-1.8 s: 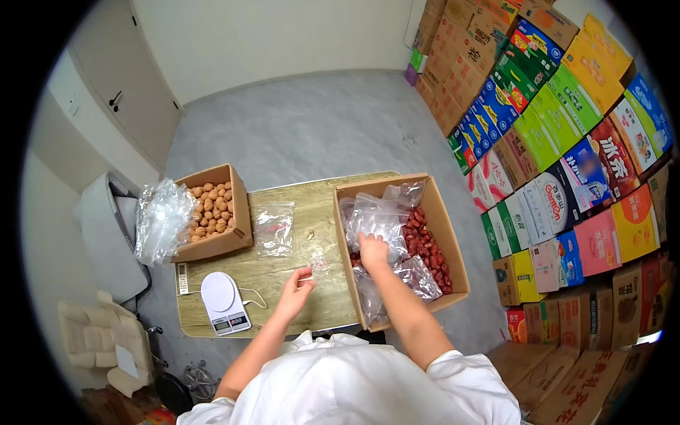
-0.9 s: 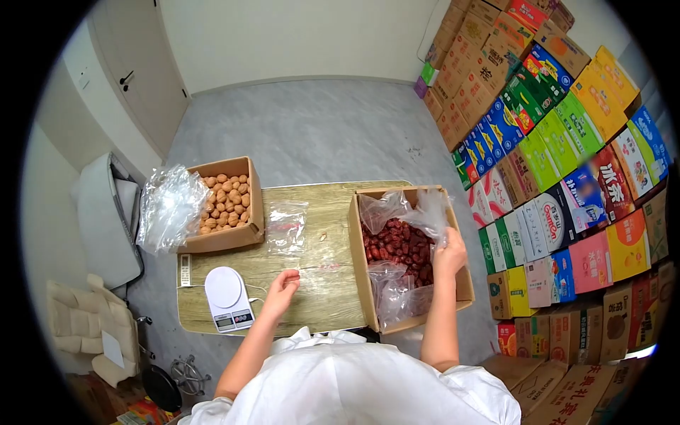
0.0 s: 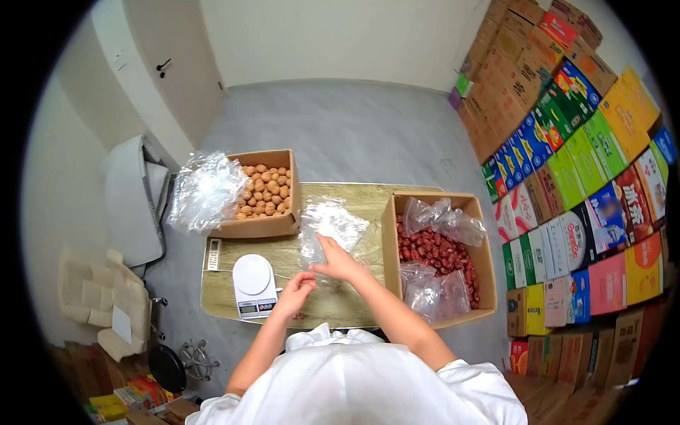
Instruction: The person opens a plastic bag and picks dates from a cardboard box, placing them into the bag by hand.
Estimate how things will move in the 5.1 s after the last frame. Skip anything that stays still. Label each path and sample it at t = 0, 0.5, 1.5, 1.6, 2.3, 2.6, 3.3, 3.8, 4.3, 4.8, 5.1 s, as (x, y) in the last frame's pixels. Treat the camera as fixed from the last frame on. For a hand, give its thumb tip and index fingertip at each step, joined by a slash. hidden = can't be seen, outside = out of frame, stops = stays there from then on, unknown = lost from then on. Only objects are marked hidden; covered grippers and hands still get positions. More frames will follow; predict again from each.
clear plastic zip bag: (433, 293) (430, 291) (426, 296) (430, 283) (344, 249) (334, 235) (332, 233) (336, 222) (364, 220) hidden hidden
clear plastic zip bag: (459, 224) (459, 224) (459, 224) (459, 224) (459, 224) (459, 224) (459, 224) (472, 220) (448, 216) (360, 238) (341, 237)
left hand: (314, 286)/(316, 278) (353, 284)/(357, 278) (362, 292)/(366, 285) (360, 292)/(363, 286) (321, 298)/(325, 296) (338, 283)/(338, 280) (339, 275)/(325, 239) (321, 246)/(322, 223) (398, 252)/(392, 235) (344, 254)/(343, 247) (320, 248)/(320, 244)
right hand: (313, 262)/(318, 231) (441, 287)/(441, 271) (423, 294)/(422, 289) (435, 278)/(435, 276) (342, 245)/(344, 231) (361, 264)/(361, 254) (398, 291)/(397, 283) (473, 239)/(478, 235) (432, 247)/(431, 238) (419, 233)/(421, 225) (413, 230)/(415, 218)

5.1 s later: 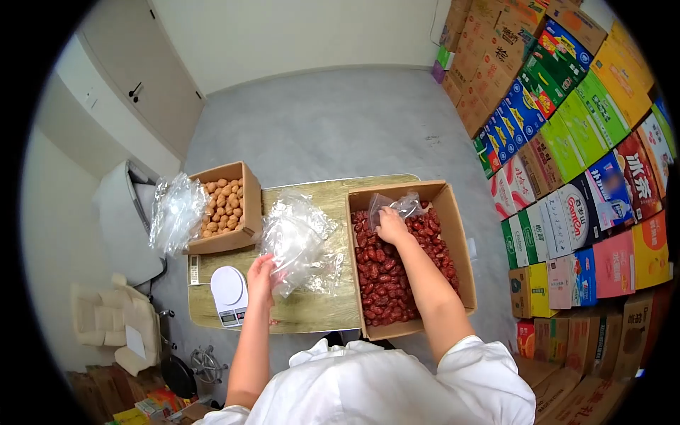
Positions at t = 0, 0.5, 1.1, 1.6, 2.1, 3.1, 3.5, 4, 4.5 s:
clear plastic zip bag: (293, 246) (293, 232) stops
clear plastic zip bag: (394, 208) (384, 247) (372, 272) (366, 268) (366, 201) (388, 168) (390, 181) (364, 191) (338, 237)
left hand: (270, 261)/(272, 256) (288, 258)/(288, 250) (318, 261)/(326, 263) (319, 268)/(323, 265) (279, 269)/(273, 261) (264, 289)/(266, 285) (265, 288)/(267, 283) (272, 265)/(273, 260) (288, 238)/(285, 229)
right hand: (378, 228)/(380, 214) (397, 253)/(394, 244) (407, 255)/(393, 259) (408, 254)/(381, 252) (375, 210)/(375, 197) (390, 172)/(385, 168) (393, 186)/(388, 185) (383, 198)/(373, 190) (363, 231)/(353, 232)

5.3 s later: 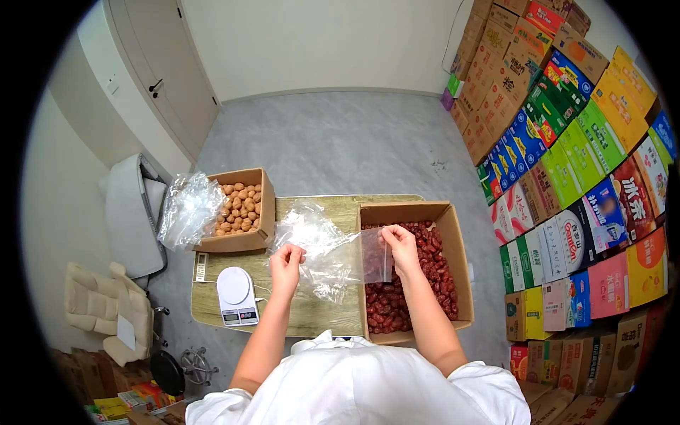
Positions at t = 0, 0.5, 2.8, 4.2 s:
clear plastic zip bag: (345, 258) (341, 260) (363, 258) (361, 277)
left hand: (298, 247)/(303, 253) (290, 246)/(295, 252) (317, 278)/(319, 291) (330, 283)/(336, 290)
right hand: (381, 229)/(379, 233) (370, 271)/(368, 257) unknown

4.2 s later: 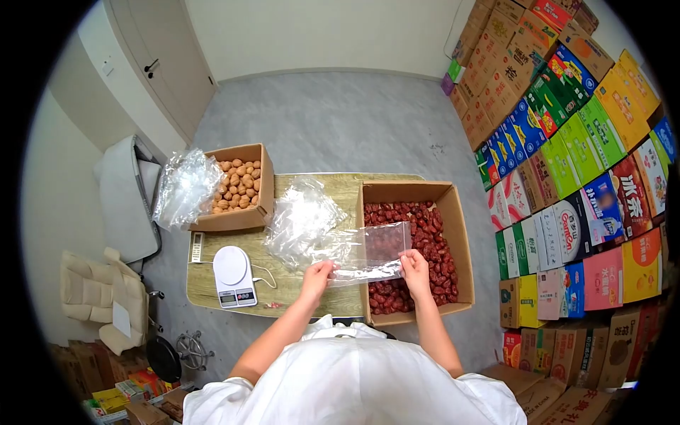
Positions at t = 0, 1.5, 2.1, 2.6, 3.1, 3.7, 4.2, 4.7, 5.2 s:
clear plastic zip bag: (363, 255) (359, 252) (328, 259) (339, 280) (334, 307) (329, 288) (335, 290) (340, 287) (342, 291)
cardboard box of red dates: (414, 251) (414, 251) (414, 251) (414, 251) (414, 251) (414, 251) (415, 257) (413, 267) (413, 278)
left hand: (332, 261)/(338, 269) (321, 260)/(323, 260) (295, 261)/(293, 263) (313, 273)/(310, 273) (301, 290)/(299, 292) (283, 286)/(280, 282) (284, 293)/(281, 291) (330, 295)/(327, 292) (351, 301)/(342, 285)
right hand: (401, 256)/(399, 256) (398, 254)/(396, 256) (361, 275)/(366, 247) (358, 308)/(364, 293) (358, 307)/(364, 293) (358, 294)/(362, 292) (360, 272)/(358, 268) (351, 269)/(351, 267) (335, 268)/(343, 270)

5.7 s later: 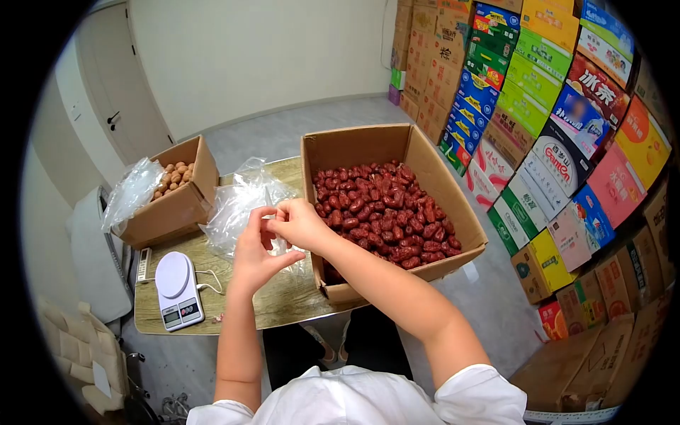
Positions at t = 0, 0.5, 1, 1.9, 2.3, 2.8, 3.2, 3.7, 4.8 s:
clear plastic zip bag: (283, 242) (283, 258) (270, 269) (279, 257) (270, 254) (276, 258) (262, 266) (269, 278) (267, 263)
cardboard box of red dates: (387, 209) (387, 209) (387, 209) (387, 209) (387, 209) (387, 209) (380, 211) (377, 212) (372, 212)
left hand: (302, 256)/(275, 212) (268, 233)/(273, 232) (245, 221)/(261, 241) (276, 272)/(278, 255) (277, 273)/(269, 262) (265, 262)/(259, 259) (248, 271)/(241, 271) (246, 282)/(242, 281) (258, 263)/(259, 257)
right hand: (269, 223)/(281, 227) (260, 234)/(283, 235) (264, 233)/(267, 224) (280, 229)/(277, 227) (270, 228)/(271, 225) (284, 199)/(299, 191) (299, 223)/(308, 209) (295, 227)/(305, 217) (342, 237)/(337, 218)

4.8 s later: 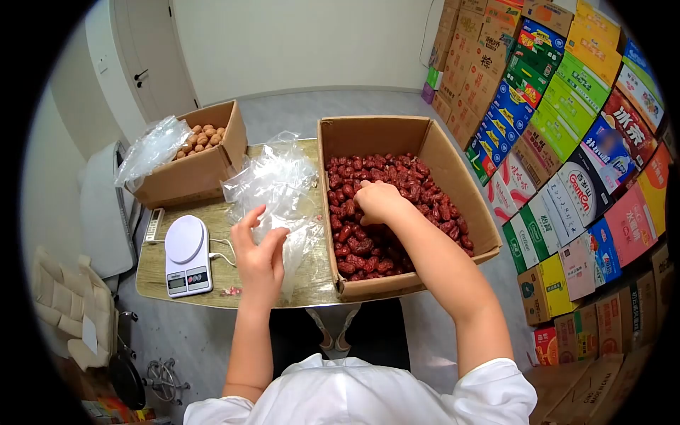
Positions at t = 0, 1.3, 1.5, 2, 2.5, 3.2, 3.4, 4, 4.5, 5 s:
clear plastic zip bag: (291, 240) (305, 234) (306, 237) (301, 236) (284, 233) (291, 241) (287, 229) (299, 242) (301, 244) (299, 233)
single red date: (359, 210) (307, 205) (306, 216) (306, 243) (284, 249) (289, 249) hidden hidden hidden hidden
small handful of red dates: hidden hidden hidden hidden hidden hidden hidden (342, 202) (348, 196) (323, 162)
left hand: (281, 239)/(284, 233) (308, 223)/(308, 219) (301, 221)/(300, 217) (302, 226)/(297, 217) (278, 205)/(276, 204) (286, 227)/(287, 220) (276, 207)/(277, 202) (294, 228)/(294, 221) (298, 230)/(297, 223) (300, 232)/(303, 225)
right hand: (366, 225)/(363, 206) (320, 210)/(312, 194) (326, 213)/(318, 201) (333, 204)/(328, 202) (350, 183)/(351, 175) (353, 209)/(340, 204) (353, 204)/(341, 201) (348, 205)/(340, 203) (360, 198)/(347, 191) (326, 166)/(321, 148)

